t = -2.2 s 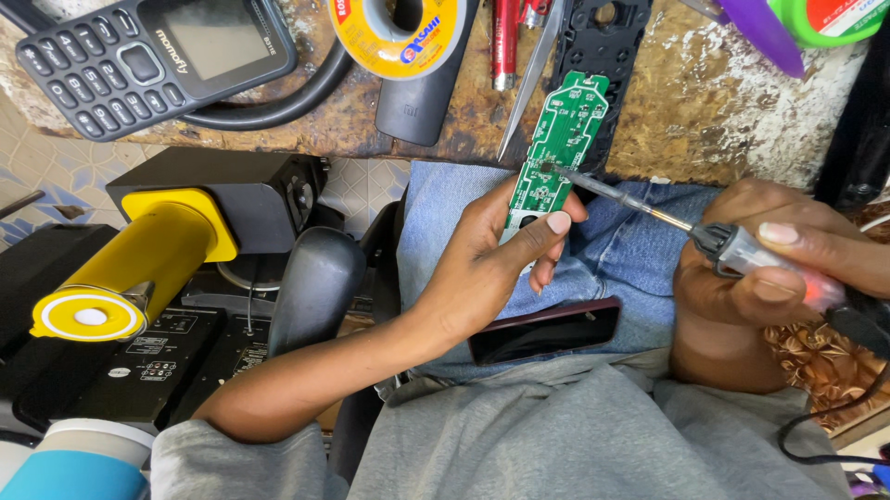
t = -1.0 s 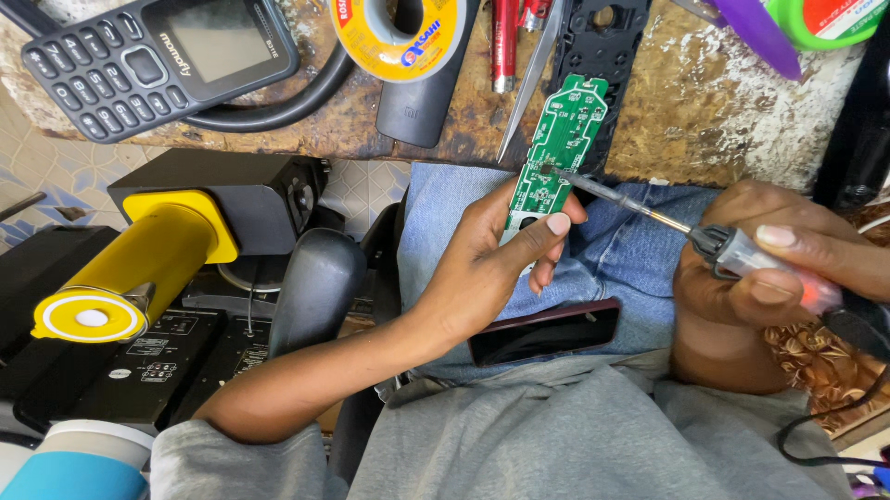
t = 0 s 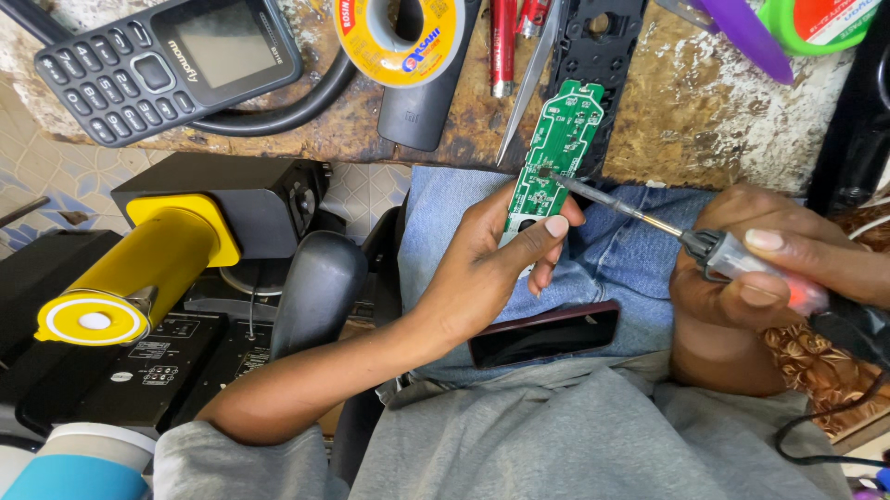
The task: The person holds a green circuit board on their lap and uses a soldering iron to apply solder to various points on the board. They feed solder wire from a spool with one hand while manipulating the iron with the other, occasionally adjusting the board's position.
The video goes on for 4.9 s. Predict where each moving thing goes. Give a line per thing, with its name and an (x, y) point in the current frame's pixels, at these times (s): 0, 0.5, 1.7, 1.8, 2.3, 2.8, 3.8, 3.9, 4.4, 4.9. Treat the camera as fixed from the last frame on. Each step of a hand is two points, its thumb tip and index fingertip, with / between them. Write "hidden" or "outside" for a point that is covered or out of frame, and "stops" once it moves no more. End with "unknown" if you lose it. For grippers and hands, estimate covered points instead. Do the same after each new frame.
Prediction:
green circuit board: (549, 162) (551, 163) (549, 163) (550, 163) (549, 162) (549, 164) (549, 164) (550, 164) (549, 166) (584, 218)
soldering iron: (725, 257) (723, 257) (729, 259) (725, 258) (724, 256) (722, 256) (720, 257) (720, 257) (739, 263) (790, 254)
left hand: (567, 221)/(575, 221) (567, 220)/(576, 222) (566, 221)/(578, 223) (566, 220)/(577, 222) (567, 220)/(576, 222) (566, 221)/(576, 223) (566, 221)/(576, 225) (566, 221)/(576, 223) (566, 223)/(576, 225) (550, 266)/(553, 246)
right hand: (763, 260)/(761, 240) (767, 269)/(762, 237) (775, 264)/(771, 249) (771, 266)/(764, 243) (774, 264)/(761, 246) (759, 268)/(759, 237) (767, 271)/(758, 245) (765, 274)/(758, 245) (790, 276)/(774, 247) (763, 292)/(798, 250)

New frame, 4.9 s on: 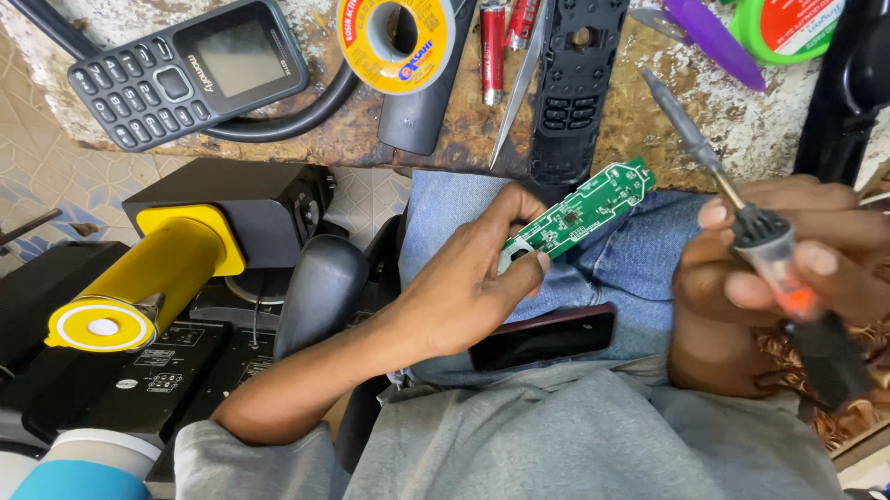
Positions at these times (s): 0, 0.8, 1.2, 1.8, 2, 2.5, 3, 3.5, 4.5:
green circuit board: (573, 215) (559, 225) (519, 219) (514, 206) (513, 202) stops
soldering iron: (763, 243) (718, 246) (794, 258) (824, 301) (817, 295) (767, 277) (749, 250) (748, 244) (743, 253)
left hand: (542, 261)/(545, 242) (542, 236)/(540, 196) (500, 220)/(493, 184) (495, 222)/(473, 185) (498, 205)/(474, 177) (496, 198)/(487, 171) stops
right hand: (739, 280)/(771, 240) (690, 279)/(722, 263) (790, 302)/(833, 270) (837, 357)/(868, 309) (849, 355)/(857, 286) (808, 313)/(800, 262) (787, 286)/(786, 238) (785, 281)/(764, 234) (778, 293)/(783, 241)

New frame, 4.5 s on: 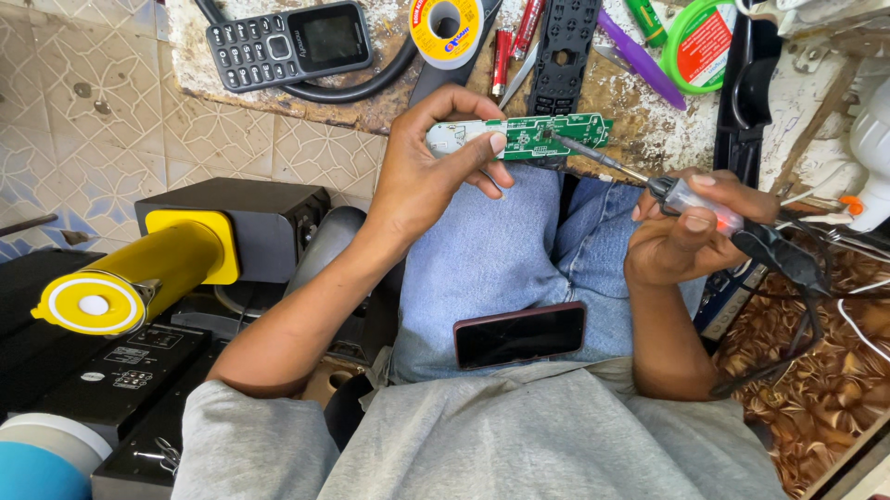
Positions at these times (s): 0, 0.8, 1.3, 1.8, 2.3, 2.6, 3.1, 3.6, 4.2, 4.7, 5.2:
soldering iron: (677, 196) (673, 194) (670, 188) stops
left hand: (505, 137)/(499, 123) (503, 135)/(499, 119) (499, 129)/(499, 105) stops
right hand: (701, 214)/(705, 192) (698, 209)/(701, 189) (687, 198)/(687, 180) stops

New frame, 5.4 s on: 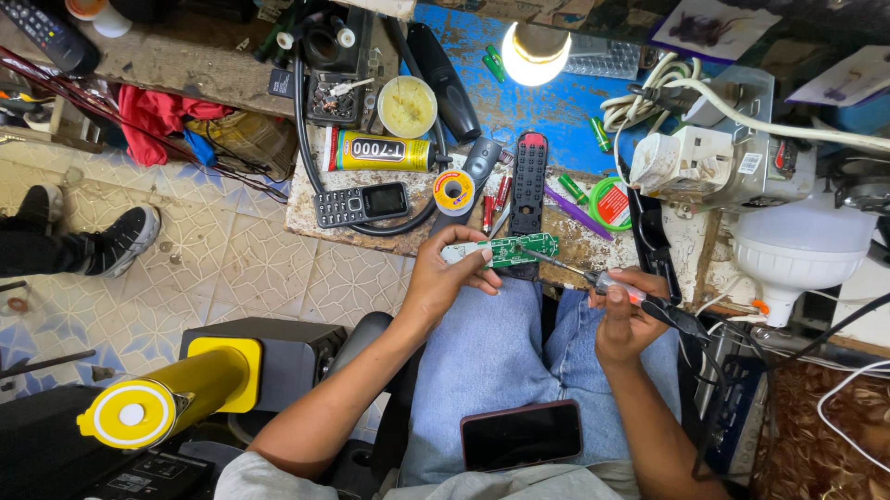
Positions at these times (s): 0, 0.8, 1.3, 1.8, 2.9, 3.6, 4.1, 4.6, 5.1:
right hand: (616, 289)/(615, 279) (635, 296)/(631, 283) (634, 290)/(626, 279) (625, 288)/(620, 276) (644, 294)/(639, 287) (625, 286)/(623, 280) stops

